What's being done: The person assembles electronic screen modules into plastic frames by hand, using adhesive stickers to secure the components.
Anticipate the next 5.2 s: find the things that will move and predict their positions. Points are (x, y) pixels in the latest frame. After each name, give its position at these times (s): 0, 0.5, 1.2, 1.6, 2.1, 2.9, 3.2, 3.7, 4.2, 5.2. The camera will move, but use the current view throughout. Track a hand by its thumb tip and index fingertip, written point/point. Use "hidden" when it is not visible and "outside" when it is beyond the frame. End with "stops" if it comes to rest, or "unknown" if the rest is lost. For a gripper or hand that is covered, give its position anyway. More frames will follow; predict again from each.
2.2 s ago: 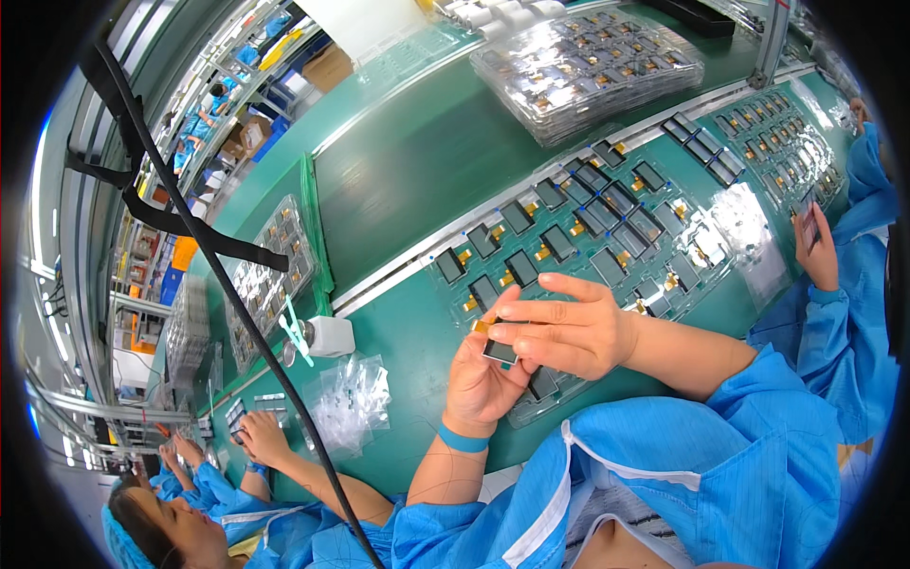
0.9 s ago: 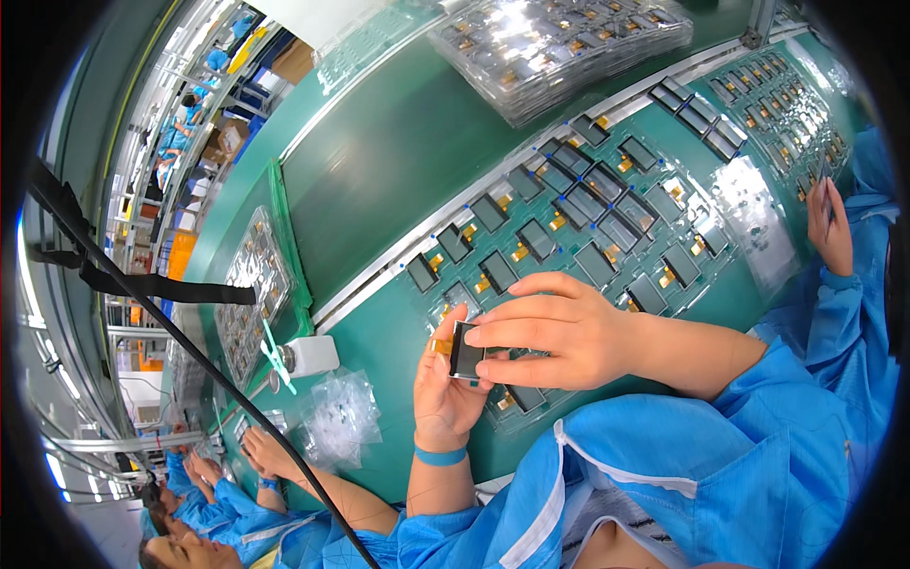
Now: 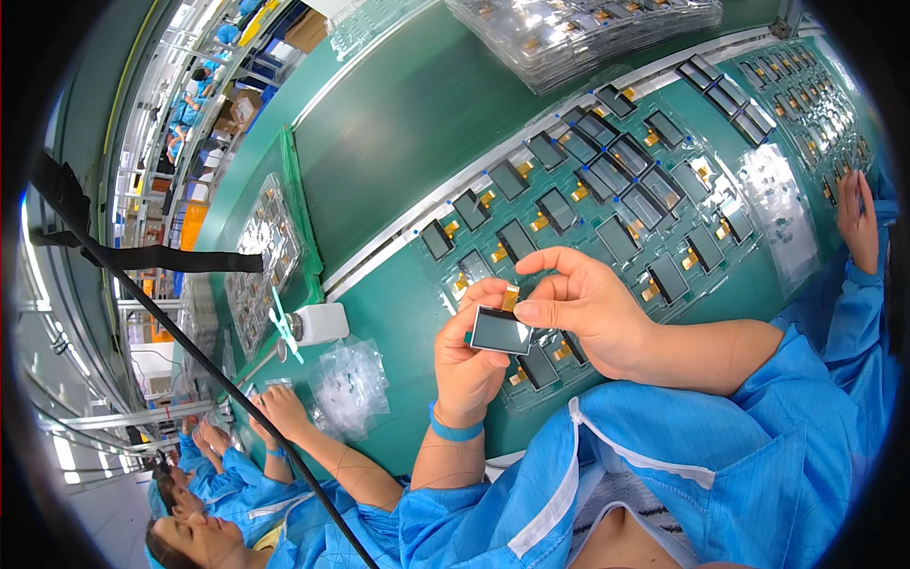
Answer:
screen module with orange ribbon cable: (500, 331) (452, 330) (512, 346) (528, 356) (477, 351) (487, 352) (496, 359) (494, 337) (506, 348) (550, 370)
clear sheet of black adhesive frames: (623, 166) (623, 166) (623, 166) (623, 166) (623, 166) (623, 166) (623, 166) (617, 173) (540, 281) (547, 313)
left hand: (501, 362)/(495, 294) (434, 346)/(449, 294) (489, 354)/(513, 306) (507, 362)/(541, 321) (457, 362)/(466, 308) (467, 360)/(464, 303) (477, 368)/(476, 315) (472, 349)/(475, 295) (486, 354)/(499, 293) (540, 382)/(552, 316)
right hand: (525, 305)/(519, 266) (541, 280)/(534, 241) (526, 315)/(521, 301) (525, 323)/(528, 320) (723, 261)/(715, 265) (742, 160)/(742, 130) (662, 136)/(663, 91) (602, 176)/(594, 102) (551, 220)/(511, 161) (593, 145)/(567, 143)

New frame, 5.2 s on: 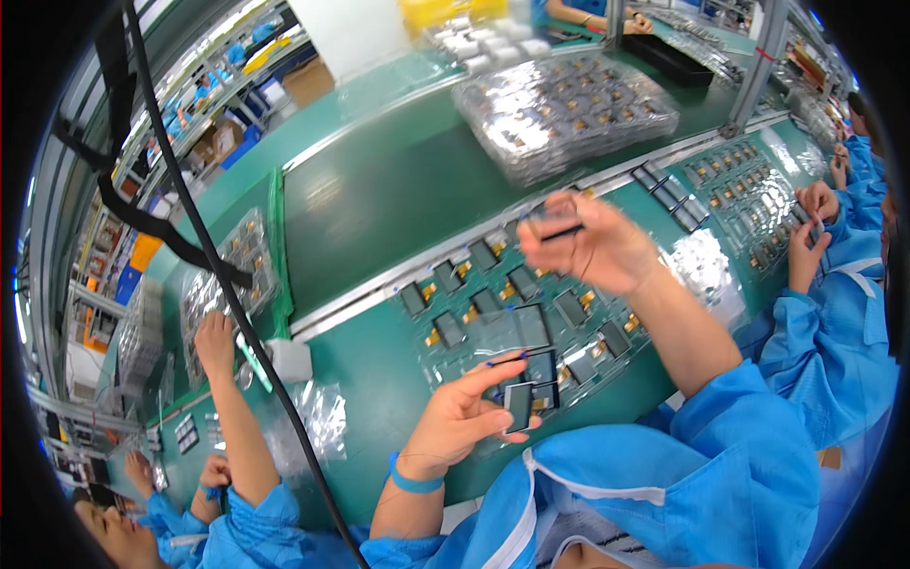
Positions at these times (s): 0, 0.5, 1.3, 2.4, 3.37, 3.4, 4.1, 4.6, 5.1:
screen module with orange ribbon cable: (518, 407) (499, 368) (466, 384) (491, 376) stops
clear sheet of black adhesive frames: (518, 356) (499, 327) stops
black adhesive frame sticker: (557, 228) (564, 246) (526, 304) (492, 375) stops
clear protective film with blue tab: (557, 225) (564, 246) (526, 304) (492, 375) stops
left hand: (510, 417)/(519, 363) (501, 381)/(471, 327) (440, 392)/(455, 339) (472, 385)/(495, 346) (476, 394)/(496, 358) (476, 393)/(496, 357) (476, 388)/(497, 351) stops
right hand: (566, 223)/(546, 221) (596, 227)/(545, 220) (555, 314)/(518, 277) (513, 391)/(502, 333) (520, 396)/(498, 341) (521, 396)/(498, 341) (516, 391)/(497, 337) stops

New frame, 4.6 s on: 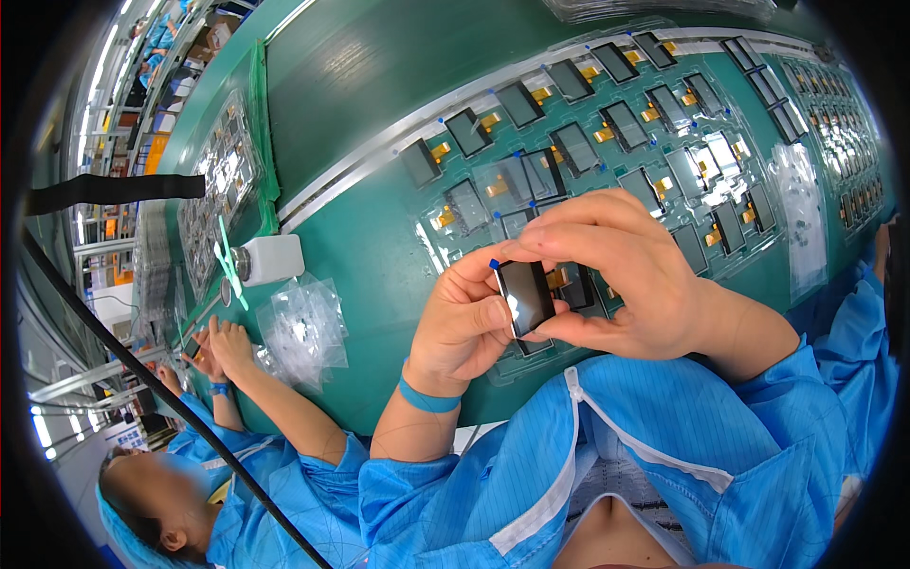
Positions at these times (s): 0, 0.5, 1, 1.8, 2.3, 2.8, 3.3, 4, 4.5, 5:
screen module with orange ribbon cable: (525, 297) (525, 294) (525, 304) (525, 319) (557, 350) (517, 327) (510, 318) (502, 311) (484, 300) (508, 308)
black adhesive frame sticker: (526, 296) (526, 293) (525, 304) (525, 319) (557, 350) (514, 324) (510, 318) (502, 311) (484, 300) (508, 308)
clear protective film with blue tab: (526, 296) (526, 293) (525, 304) (525, 319) (530, 328) (536, 337) (527, 355) (528, 344) (510, 324) (524, 325)
left hand: (502, 310)/(535, 249) (504, 301)/(534, 243) (497, 321)/(528, 253) (492, 334)/(512, 240) (546, 357)/(563, 273) (489, 371)/(516, 262) (477, 346)/(498, 246) (472, 337)/(489, 249) (451, 323)/(462, 242) (479, 334)/(492, 246)
right hand: (554, 323)/(540, 246) (555, 321)/(535, 240) (558, 310)/(541, 239) (558, 336)/(569, 314) (554, 331)/(564, 321) (565, 364)/(573, 358) (570, 370)/(571, 370) (568, 387)/(566, 383) (568, 393)/(565, 389) (555, 331)/(535, 247)

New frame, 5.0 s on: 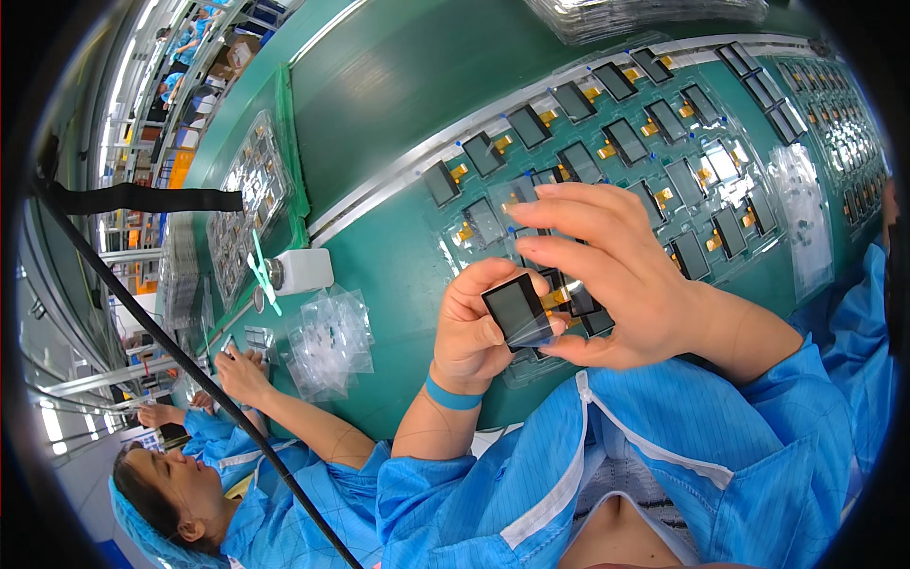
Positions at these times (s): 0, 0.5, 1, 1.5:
clear protective film with blue tab: (530, 326) (533, 317) (531, 306) (530, 301)
left hand: (491, 335)/(503, 257) (508, 323)/(512, 244) (509, 315)/(506, 242) (507, 311)/(510, 249)
right hand: (561, 333)/(537, 255) (569, 322)/(539, 269) (569, 311)/(540, 265) (570, 306)/(535, 260)

